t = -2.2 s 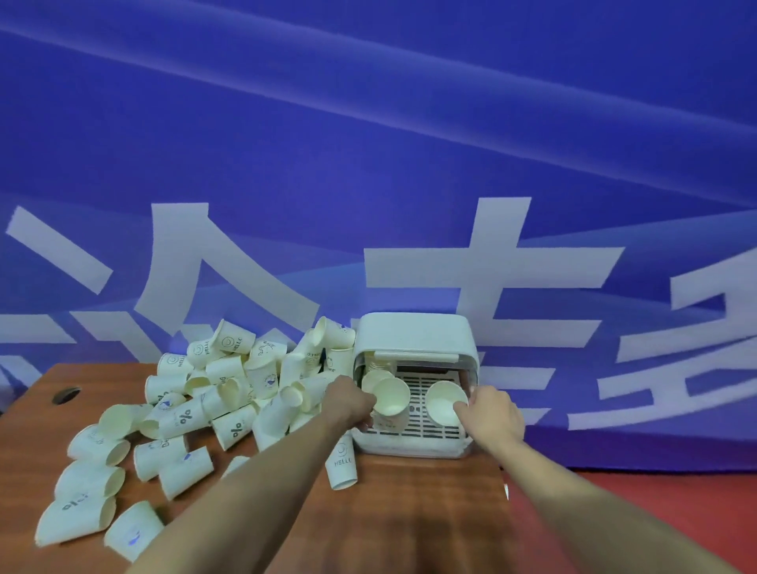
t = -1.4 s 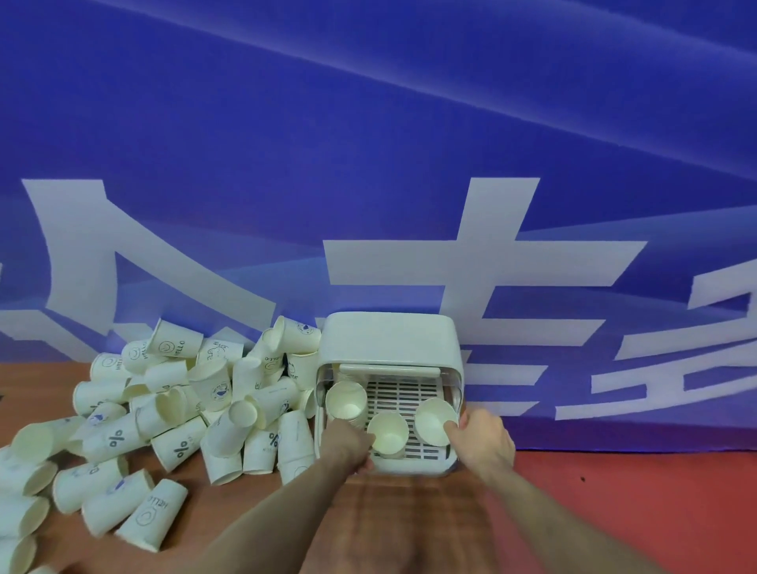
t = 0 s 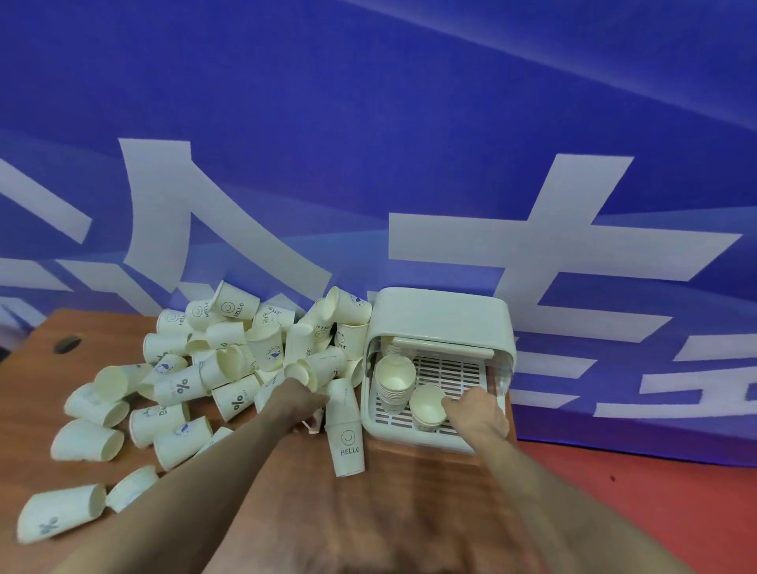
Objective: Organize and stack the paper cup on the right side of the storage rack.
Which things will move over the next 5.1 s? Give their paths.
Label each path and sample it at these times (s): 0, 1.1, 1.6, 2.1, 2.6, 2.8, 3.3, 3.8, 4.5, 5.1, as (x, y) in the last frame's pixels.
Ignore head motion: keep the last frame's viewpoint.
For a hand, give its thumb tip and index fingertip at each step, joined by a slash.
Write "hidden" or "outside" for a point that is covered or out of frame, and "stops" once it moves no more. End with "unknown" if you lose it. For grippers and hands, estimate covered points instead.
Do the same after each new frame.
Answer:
white paper cup: hidden (287, 375) (291, 373) (303, 371) (347, 402) (388, 411) (478, 428) (504, 417) (468, 396) (444, 389)
paper cup with HELLO smiley: (324, 366) (324, 366) (324, 366) (289, 394) (292, 407) (319, 404) (406, 393) (433, 389) (428, 406) (428, 406)
left hand: (324, 403)/(314, 416) (249, 400)/(241, 412) (258, 395)/(252, 404) (254, 385)/(242, 397) (256, 405)/(250, 419) (290, 408)/(285, 417) (403, 411)/(400, 406) (433, 404)/(421, 405) (412, 405)/(399, 401) (381, 407)/(373, 404)
right hand: (447, 400)/(458, 410) (321, 392)/(330, 398) (317, 374)/(326, 383) (328, 370)/(332, 380) (367, 408)/(375, 419) (408, 421)/(415, 435) (496, 440)/(508, 449) (522, 430)/(529, 444) (484, 410)/(494, 429) (459, 401)/(468, 419)

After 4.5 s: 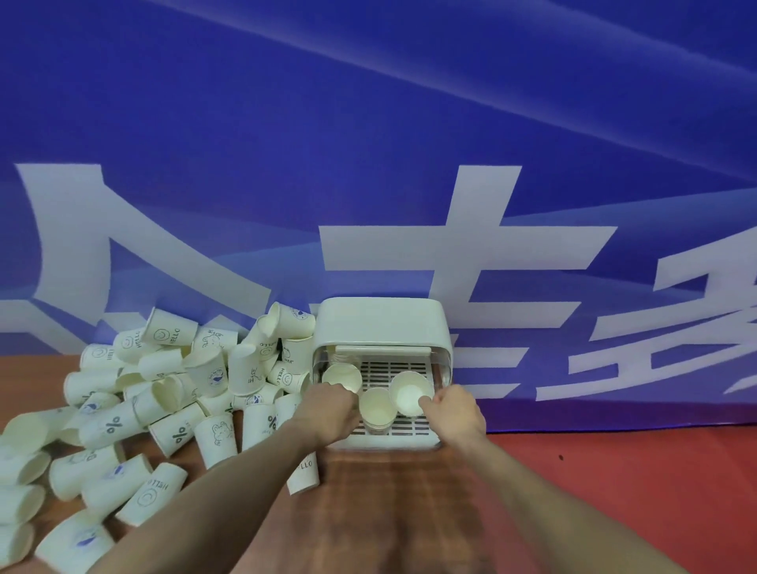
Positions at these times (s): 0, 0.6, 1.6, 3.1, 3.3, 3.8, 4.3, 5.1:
white paper cup: (410, 393) (389, 390) hidden (377, 408) stops
paper cup with percent sign: (112, 426) (112, 426) (112, 426) (137, 400) (133, 399) (132, 399) (142, 423) (184, 433)
paper cup with line drawing: (216, 439) (216, 439) (216, 439) (216, 439) (214, 449) (199, 448) (202, 460) (219, 463)
left hand: (359, 409)/(347, 407) (329, 416)/(322, 414) (234, 432)/(227, 426) (116, 424)/(122, 426) (120, 425)/(115, 428) (113, 407)/(116, 413) (112, 416)/(109, 427) (146, 443)/(149, 443)
right hand: (426, 405)/(436, 421) (403, 399)/(412, 415) (324, 417)/(336, 430) (208, 422)/(213, 412) (206, 429)/(216, 419) (202, 432)/(210, 429) (212, 441)/(225, 445) (233, 442)/(240, 448)

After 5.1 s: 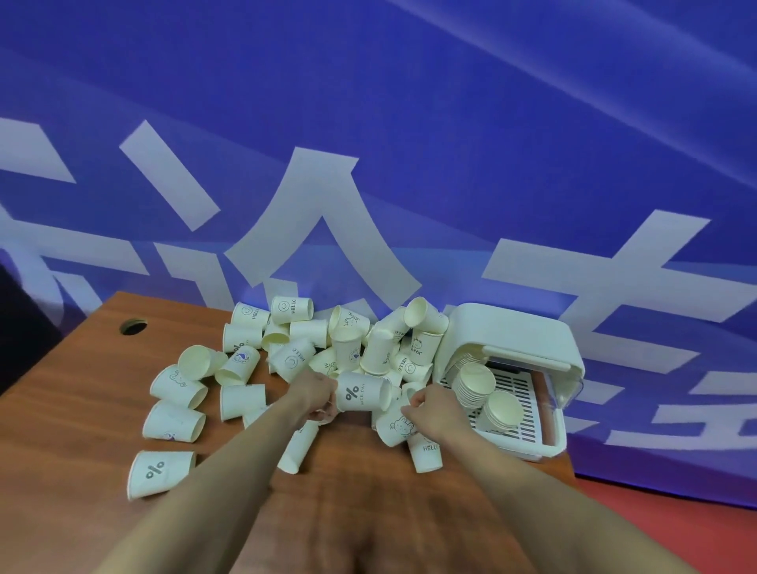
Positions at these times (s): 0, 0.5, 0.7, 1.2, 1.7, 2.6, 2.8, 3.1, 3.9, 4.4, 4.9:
paper cup with percent sign: (362, 393) (425, 392) (456, 386) (526, 382) (535, 393) (524, 409) hidden hidden hidden hidden hidden
paper cup with line drawing: (396, 424) (470, 426) (503, 422) (567, 409) (565, 409) (536, 391) (521, 394) (511, 398) (506, 406) stops
white paper cup: hidden (375, 440) (375, 440) (375, 440) (375, 440) (375, 440) (375, 440) (375, 440) (375, 440) (375, 440) (362, 448)
left hand: (328, 394)/(332, 394) (400, 386)/(399, 386) (440, 388)/(439, 390) (517, 390)/(504, 398) (527, 406)/(513, 410) (486, 418)/(478, 408) (472, 414)/(465, 402) (460, 406)/(455, 395) (393, 406)/(385, 402) (284, 434)/(278, 429) (269, 446)/(264, 442)
right hand: (405, 409)/(416, 415) (481, 412)/(489, 418) (517, 415)/(524, 424) (580, 414)/(585, 423) (577, 411)/(581, 421) (547, 401)/(546, 410) (543, 411)/(538, 417) (528, 410)/(528, 413) (464, 408)/(469, 409) (387, 415)/(390, 416) (360, 431)/(353, 422)

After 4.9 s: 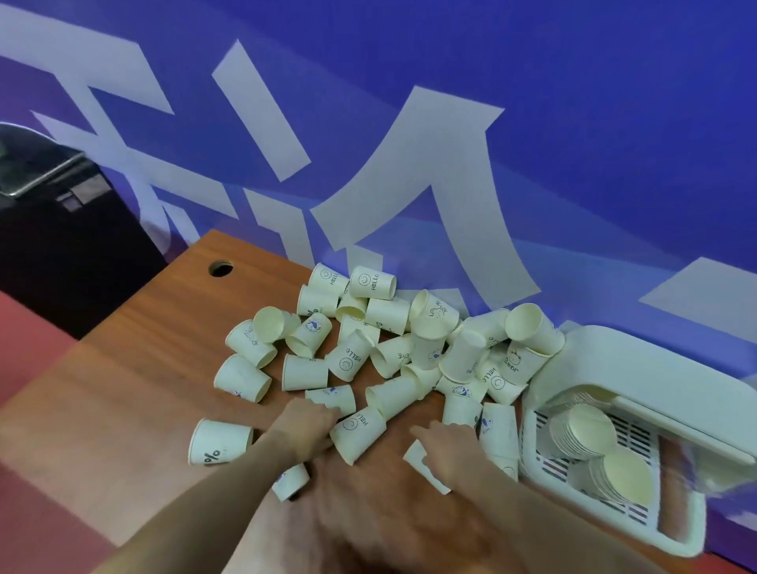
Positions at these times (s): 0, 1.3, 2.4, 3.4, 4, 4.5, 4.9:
paper cup with HELLO smiley: (357, 434) (536, 479) (660, 488) hidden hidden hidden hidden
white paper cup: (426, 465) (594, 509) (731, 535) (647, 469) (638, 472) (631, 475) (631, 475)
left hand: (328, 434)/(323, 427) (518, 460)/(493, 462) (634, 462)/(615, 474) (535, 443)/(519, 456) (500, 440)/(487, 452) (373, 441)/(357, 444) (297, 430)/(283, 437)
right hand: (427, 448)/(420, 432) (604, 521)/(614, 534) (750, 549)/(745, 567) (674, 492)/(670, 496) (622, 481)/(629, 489) (488, 470)/(503, 469) (414, 429)/(424, 432)

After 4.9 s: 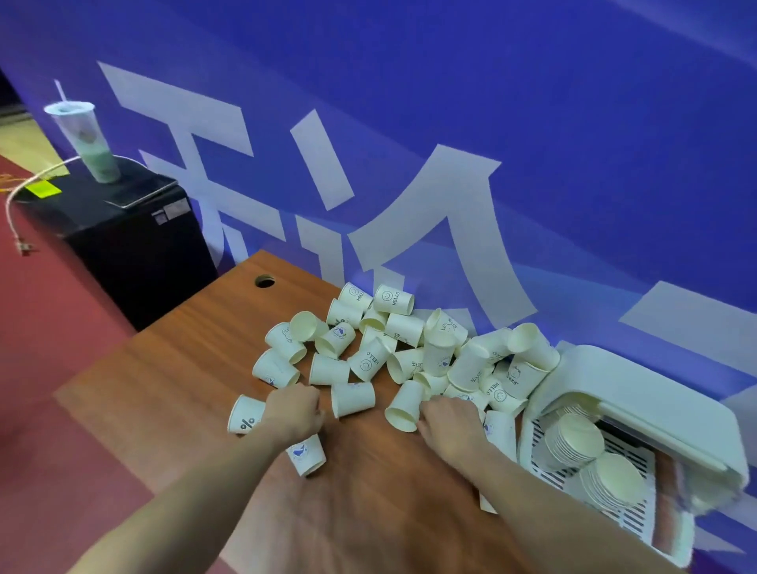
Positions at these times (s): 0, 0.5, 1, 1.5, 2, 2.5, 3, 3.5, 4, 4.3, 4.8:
paper cup with blue logo: (352, 399) (353, 397) (362, 394) (420, 394) (567, 422) (651, 464) (655, 476) (641, 488) hidden hidden hidden
white paper cup: (405, 406) (405, 406) (413, 417) (490, 417) (642, 478) (731, 516) (736, 514) (696, 481) (632, 478) (621, 475) hidden
left hand: (323, 406)/(311, 411) (344, 388)/(327, 403) (355, 386)/(343, 397) (418, 389)/(406, 392) (572, 422)/(556, 418) (660, 477)/(631, 465) (664, 494)/(634, 479) (630, 474)/(615, 457) (592, 475)/(570, 472) (587, 477)/(585, 490) (628, 515)/(643, 505)
right hand: (421, 412)/(430, 418) (415, 410)/(422, 403) (437, 409)/(437, 413) (513, 420)/(519, 433) (679, 484)/(692, 512) outside outside (733, 496)/outside (679, 495)/(689, 526) (662, 489)/(653, 506) (646, 498)/(636, 489)

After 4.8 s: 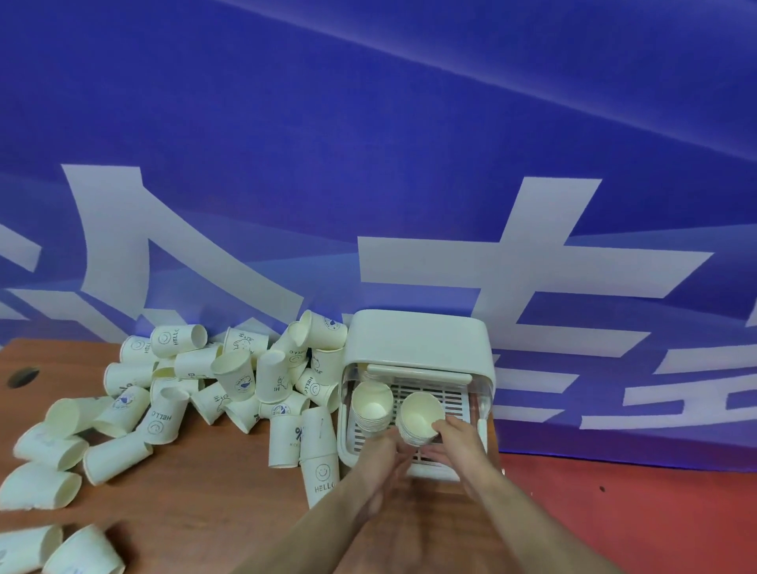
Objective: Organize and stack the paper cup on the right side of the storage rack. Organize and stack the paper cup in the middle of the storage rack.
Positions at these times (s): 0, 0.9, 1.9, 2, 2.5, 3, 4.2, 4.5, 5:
stack of paper cups: (420, 420) (420, 401) (413, 386) stops
paper cup with percent sign: (26, 551) (26, 551) (26, 551) (26, 551) (26, 551) (15, 565) (272, 447) (368, 428) (411, 415)
paper cup with blue logo: (85, 554) (85, 554) (85, 554) (85, 554) (85, 554) outside (300, 462) (425, 459) (475, 433)
left hand: (410, 461)/(426, 442) (424, 422)/(427, 389) (187, 455)/(188, 463) (116, 483)/(120, 487) outside outside (248, 460)/(247, 461) (365, 461)/(356, 457) (403, 440)/(399, 438)
right hand: (436, 430)/(429, 425) (421, 386)/(417, 378) (256, 472)/(261, 480) (212, 487)/(220, 496) (33, 539)/(44, 538) (65, 561)/(71, 537) (306, 467)/(321, 472) (421, 467)/(434, 476) (466, 443)/(473, 450)

